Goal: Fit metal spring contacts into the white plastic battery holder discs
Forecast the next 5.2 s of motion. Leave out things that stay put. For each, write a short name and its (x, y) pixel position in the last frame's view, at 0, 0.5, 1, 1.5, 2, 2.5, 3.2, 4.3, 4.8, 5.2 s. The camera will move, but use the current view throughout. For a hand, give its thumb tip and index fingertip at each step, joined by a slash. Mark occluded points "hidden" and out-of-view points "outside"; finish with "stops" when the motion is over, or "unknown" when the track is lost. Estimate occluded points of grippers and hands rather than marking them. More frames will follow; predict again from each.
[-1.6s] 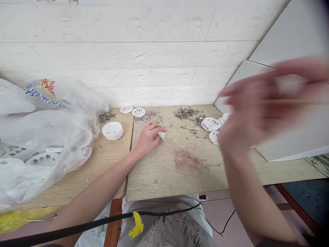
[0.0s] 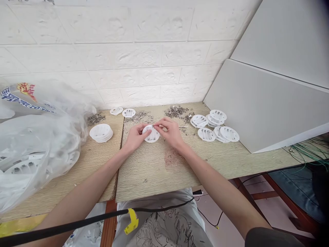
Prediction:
white plastic battery holder disc: (151, 134) (151, 135) (151, 135) (152, 136) (151, 137) (151, 137) (151, 138) (151, 127) stops
left hand: (155, 130)/(153, 128) (154, 128)/(153, 129) (154, 130)/(153, 130) (154, 130)/(154, 131) (154, 130)/(154, 131) (156, 131)/(153, 131) (155, 131)/(153, 132) (151, 127)/(154, 121) (150, 123)/(151, 124) (152, 126)/(151, 123)
right hand: (155, 126)/(153, 127) (154, 128)/(153, 130) (155, 129)/(153, 132) (156, 130)/(155, 134) (156, 130)/(158, 132) (155, 131)/(155, 133) (152, 131)/(153, 133) (155, 126)/(157, 127) (157, 128)/(153, 132) (156, 129)/(153, 131)

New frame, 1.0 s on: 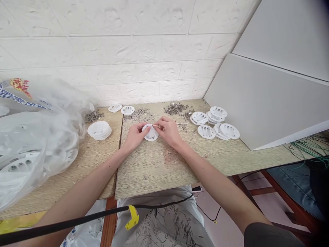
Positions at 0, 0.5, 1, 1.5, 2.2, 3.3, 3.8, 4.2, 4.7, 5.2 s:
white plastic battery holder disc: (151, 132) (151, 133) (151, 134) (151, 135) (150, 135) (151, 124) stops
thin wooden stick: (157, 126) (156, 128) (156, 126) (156, 126) (159, 125) (164, 125) (157, 125) stops
left hand: (153, 127)/(153, 127) (153, 128)/(153, 128) (154, 127)/(154, 129) (155, 128)/(153, 129) (154, 128)/(153, 129) (151, 124)/(153, 118) (149, 120)/(150, 121) stops

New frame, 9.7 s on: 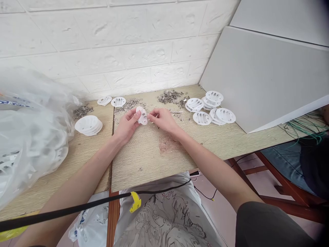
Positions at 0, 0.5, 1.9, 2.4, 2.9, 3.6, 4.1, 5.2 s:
white plastic battery holder disc: (142, 115) (141, 118) (143, 129) (143, 130) (143, 130) (142, 124) stops
thin wooden stick: (152, 115) (150, 112) (147, 122) (147, 123) (147, 123) (146, 117) (148, 116) (147, 121)
left hand: (141, 110)/(143, 110) (144, 114)/(141, 110) (144, 125)/(144, 126) (145, 126)/(144, 126) (145, 126)/(144, 126) (143, 116)/(142, 111) (133, 109)/(142, 115) (137, 109)/(143, 118)
right hand: (147, 116)/(147, 119) (146, 113)/(147, 113) (147, 125)/(145, 123) (147, 125)/(145, 124) (146, 125)/(145, 124) (145, 121)/(144, 119) (143, 119)/(143, 120) (148, 121)/(146, 125)

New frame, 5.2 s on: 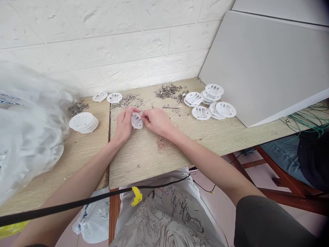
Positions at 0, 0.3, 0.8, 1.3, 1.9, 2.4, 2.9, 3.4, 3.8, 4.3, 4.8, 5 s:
left hand: (133, 105)/(140, 114) (134, 106)/(141, 115) (134, 106)/(141, 116) (138, 108)/(142, 116) (137, 109)/(142, 116) (138, 110)/(143, 116) (141, 112)/(143, 117) (141, 112)/(144, 117) (140, 113)/(144, 117) (137, 110)/(143, 115) stops

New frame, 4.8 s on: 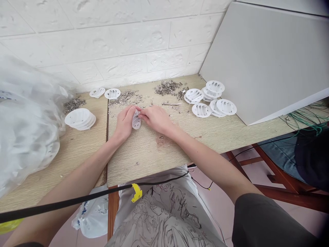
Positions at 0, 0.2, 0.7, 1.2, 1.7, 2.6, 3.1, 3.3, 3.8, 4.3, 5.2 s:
white plastic battery holder disc: (136, 119) (136, 120) (137, 117) (137, 118) (139, 119) (141, 116) (139, 117) (140, 114) (142, 110) (138, 110) (139, 114)
thin wooden stick: (143, 112) (143, 111) (143, 110) (143, 110) (145, 111) (147, 104) (149, 106) (150, 105) (153, 105) (148, 110) (147, 113)
left hand: (135, 107)/(142, 113) (135, 107)/(142, 113) (134, 105)/(143, 109) (135, 106)/(143, 111) (139, 108)/(144, 112) (140, 109)/(140, 108) (139, 109)/(139, 109) (137, 105)/(140, 109) (138, 105)/(143, 105) (133, 99)/(137, 107) (137, 104)/(140, 109)
right hand: (140, 115)/(141, 119) (139, 114)/(141, 119) (138, 112)/(143, 118) (141, 111)/(145, 118) (142, 112)/(145, 118) (142, 106)/(143, 109) (142, 108)/(146, 114) (144, 107)/(147, 112) (145, 105)/(149, 110) (147, 109)/(150, 117) (147, 113)/(149, 120)

